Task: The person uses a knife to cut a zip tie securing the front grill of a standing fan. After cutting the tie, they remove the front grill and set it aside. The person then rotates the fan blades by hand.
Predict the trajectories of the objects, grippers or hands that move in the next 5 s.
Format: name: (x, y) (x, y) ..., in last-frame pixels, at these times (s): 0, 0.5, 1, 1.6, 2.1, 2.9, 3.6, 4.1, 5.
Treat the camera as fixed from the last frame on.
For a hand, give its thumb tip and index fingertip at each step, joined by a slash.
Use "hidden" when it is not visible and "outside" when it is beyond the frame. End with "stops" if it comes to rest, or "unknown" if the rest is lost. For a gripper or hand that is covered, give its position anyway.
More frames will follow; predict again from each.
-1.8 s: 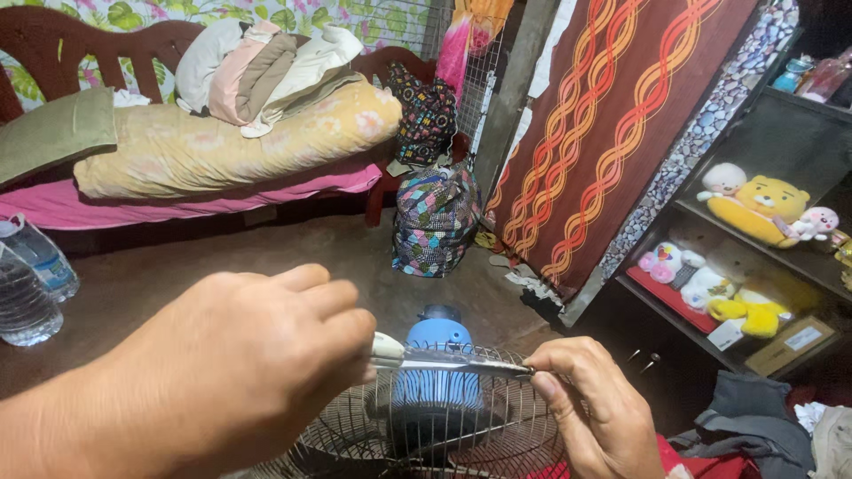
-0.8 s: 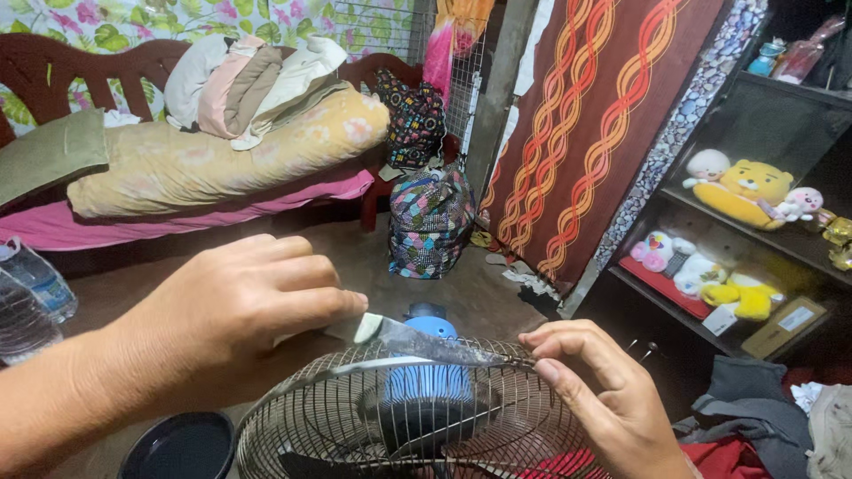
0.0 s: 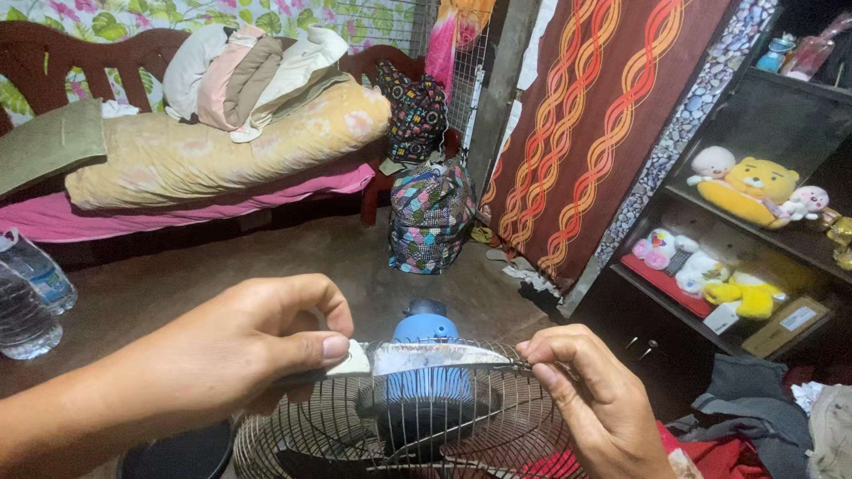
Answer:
knife with pale handle: (393, 357) (404, 353) (419, 340) (421, 323) (401, 349) (410, 341) outside outside outside
left hand: (347, 351)/(336, 348) (338, 372)/(323, 351) (320, 348)/(335, 327) (358, 340)/(379, 291) (350, 376)/(346, 340) (348, 333)/(351, 314) (288, 465)/(291, 461) outside (312, 465)/(313, 462)
right hand: (541, 372)/(537, 365) (530, 377)/(527, 358) (524, 376)/(522, 355) (521, 368)/(522, 354) (522, 366)/(522, 351) (517, 366)/(520, 354) (515, 352)/(514, 343) (498, 333)/(497, 324) (512, 327)/(507, 314)

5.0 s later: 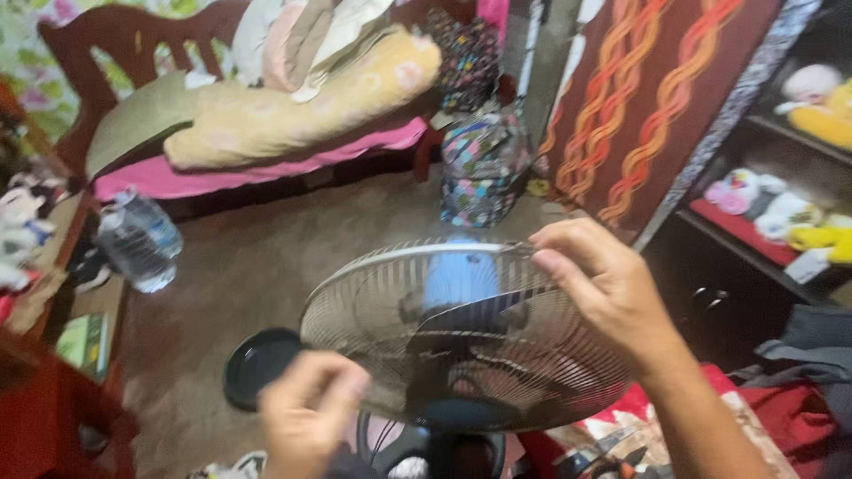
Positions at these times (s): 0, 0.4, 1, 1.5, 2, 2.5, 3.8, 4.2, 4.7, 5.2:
front wire fan grill: (459, 366) (459, 366) (459, 366) (452, 372) (436, 376) (434, 378) (432, 374) (436, 378) (444, 378) (450, 369)
thin grill rim ring: (433, 249) (433, 249) (433, 249) (424, 238) (389, 247) (391, 254) (395, 244) (394, 245) (407, 236) (422, 223)
left hand: (355, 376)/(356, 375) (426, 437)/(429, 426) (354, 388)/(396, 381) stops
right hand: (543, 260)/(539, 248) (550, 248)/(544, 240) (549, 248)/(544, 245) (545, 248)/(550, 245) (486, 243)/(489, 232) (496, 231)/(500, 227) (530, 235)/(534, 241) (530, 236)/(533, 249) (538, 231)/(533, 225) (538, 229)/(560, 245)

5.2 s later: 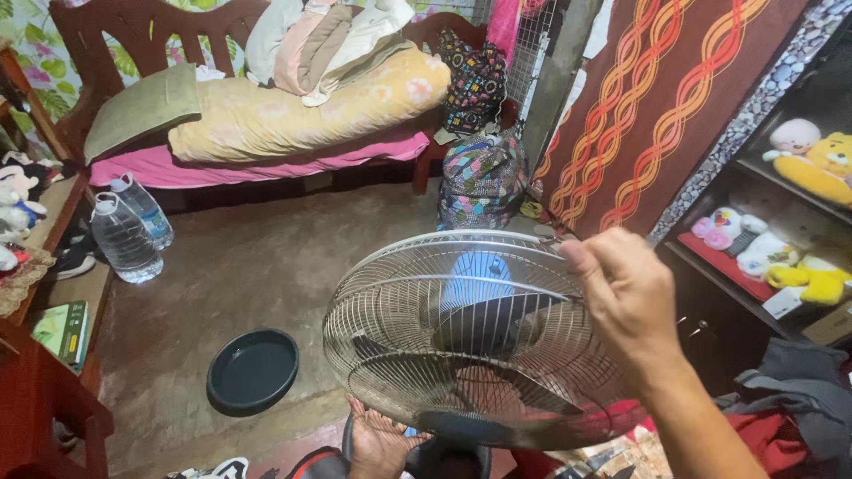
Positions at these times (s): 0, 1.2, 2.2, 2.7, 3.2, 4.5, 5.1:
front wire fan grill: (477, 375) (484, 411) (573, 430) outside (619, 475) outside outside
thin grill rim ring: (459, 234) (332, 284) (359, 327) (402, 313) (508, 318) (752, 448) outside
left hand: (345, 395)/(387, 387) (357, 392)/(385, 389) (348, 373)/(347, 353) (325, 319)/(329, 288) (375, 312)/(387, 281) (547, 385)/(562, 353) (706, 421)/(713, 382)
right hand: (564, 247)/(581, 264) (549, 311)/(561, 322) (724, 351)/(723, 371) (821, 388)/(820, 417) (756, 383)/(758, 413) outside outside

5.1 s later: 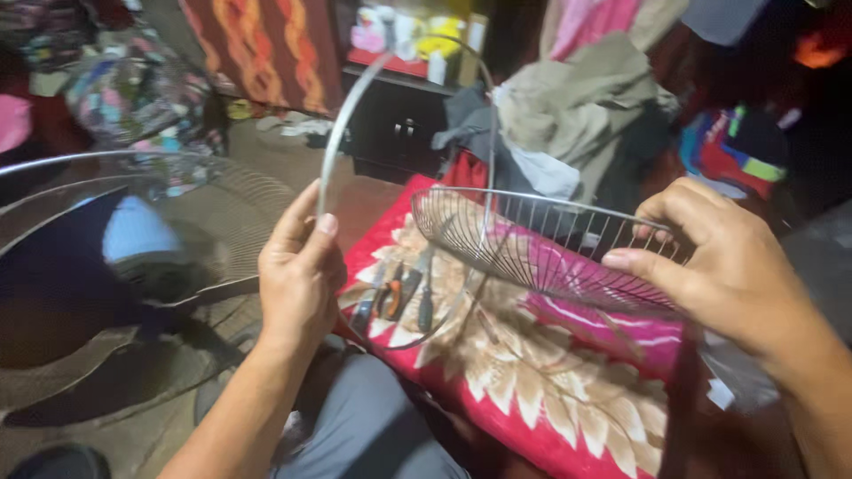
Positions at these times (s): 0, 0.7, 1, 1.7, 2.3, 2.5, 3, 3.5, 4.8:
front wire fan grill: (552, 259) (577, 230) (546, 234) (511, 286) (478, 246) stops
thin grill rim ring: (410, 193) (503, 307) (513, 306) (517, 288) (430, 259) (430, 259) (430, 259) (430, 259) hidden
purple fan blades: (80, 319) (80, 319) (80, 319) (80, 319) (80, 319) (80, 319) (161, 321) (176, 303) (95, 239)
standing fan with blue motor: (140, 246) (140, 246) (140, 246) (140, 246) (140, 246) (140, 246) (140, 246) (140, 246) (107, 216)
left hand: (334, 221)/(329, 184) (414, 321)/(410, 304) (425, 345)/(428, 332) (440, 323)/(442, 319) (223, 359)/(237, 342) (121, 380)/(124, 361) (147, 353)/(128, 336) (53, 370)/(32, 352) outside
right hand: (614, 263)/(643, 228) (578, 265)/(611, 244) (531, 289)/(552, 279) (502, 377)/(504, 371) (332, 324)/(334, 308) (229, 314)/(223, 281) (199, 317)/(205, 298) (185, 303)/(203, 285) (100, 227)/(118, 221)

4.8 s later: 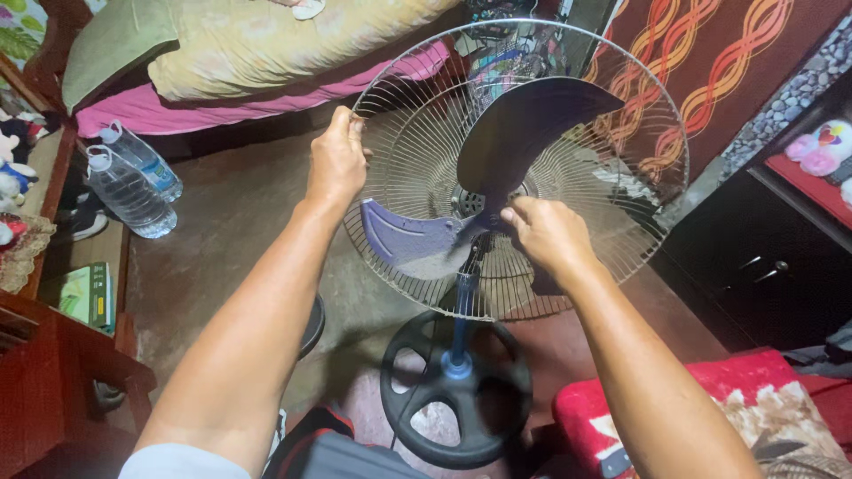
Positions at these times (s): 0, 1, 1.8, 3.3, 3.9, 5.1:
purple fan blades: (490, 216) (452, 202) (457, 190) (457, 215) (455, 208) (453, 208)
standing fan with blue motor: (486, 186) (482, 163) (474, 154) (447, 165) (444, 158) (459, 162)
left hand: (359, 117)/(360, 122) (336, 129)/(337, 130) (333, 112)/(333, 114) (319, 162)/(316, 160) (314, 152)/(312, 147) (317, 156)/(315, 133)
right hand: (506, 214)/(514, 214) (477, 205)/(482, 206) (469, 187)/(477, 187) (475, 215)/(478, 212) (469, 230)/(475, 210) (459, 245)/(458, 230)

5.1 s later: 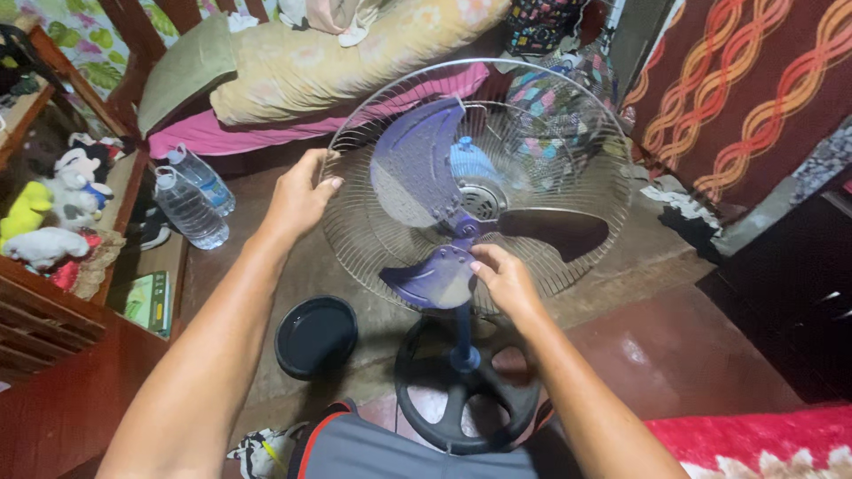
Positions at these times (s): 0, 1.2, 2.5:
standing fan with blue motor: (475, 184) (471, 194) (503, 230)
left hand: (335, 180)/(334, 159) (353, 183)/(357, 157) (358, 210)/(372, 186)
right hand: (473, 266)/(473, 251) (548, 109)/(559, 67) (596, 122)/(589, 128)

